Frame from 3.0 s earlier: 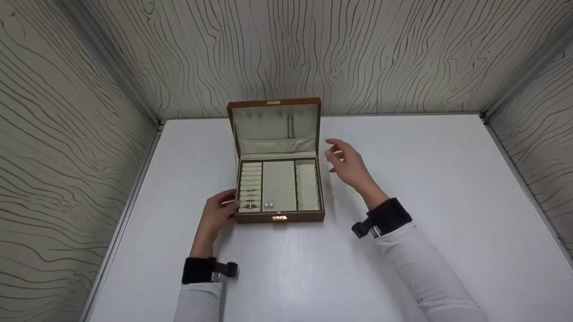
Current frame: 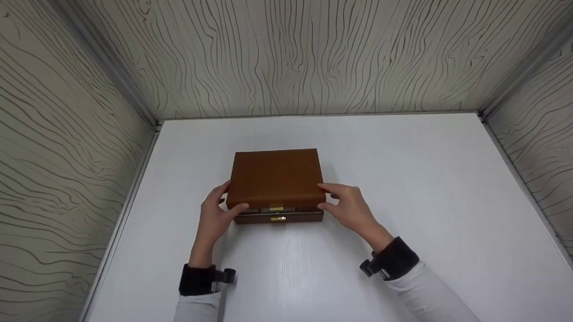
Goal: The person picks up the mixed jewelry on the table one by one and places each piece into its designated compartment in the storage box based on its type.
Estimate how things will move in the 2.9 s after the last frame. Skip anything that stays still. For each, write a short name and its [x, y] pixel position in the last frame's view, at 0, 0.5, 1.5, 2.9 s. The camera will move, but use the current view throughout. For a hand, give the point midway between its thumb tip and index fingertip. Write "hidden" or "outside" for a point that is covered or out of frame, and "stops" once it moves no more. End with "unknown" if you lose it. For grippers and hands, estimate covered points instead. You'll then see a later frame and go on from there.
left hand: [249, 199] [251, 207] [277, 210] [277, 212]
right hand: [325, 202] [325, 211] [289, 211] [288, 214]

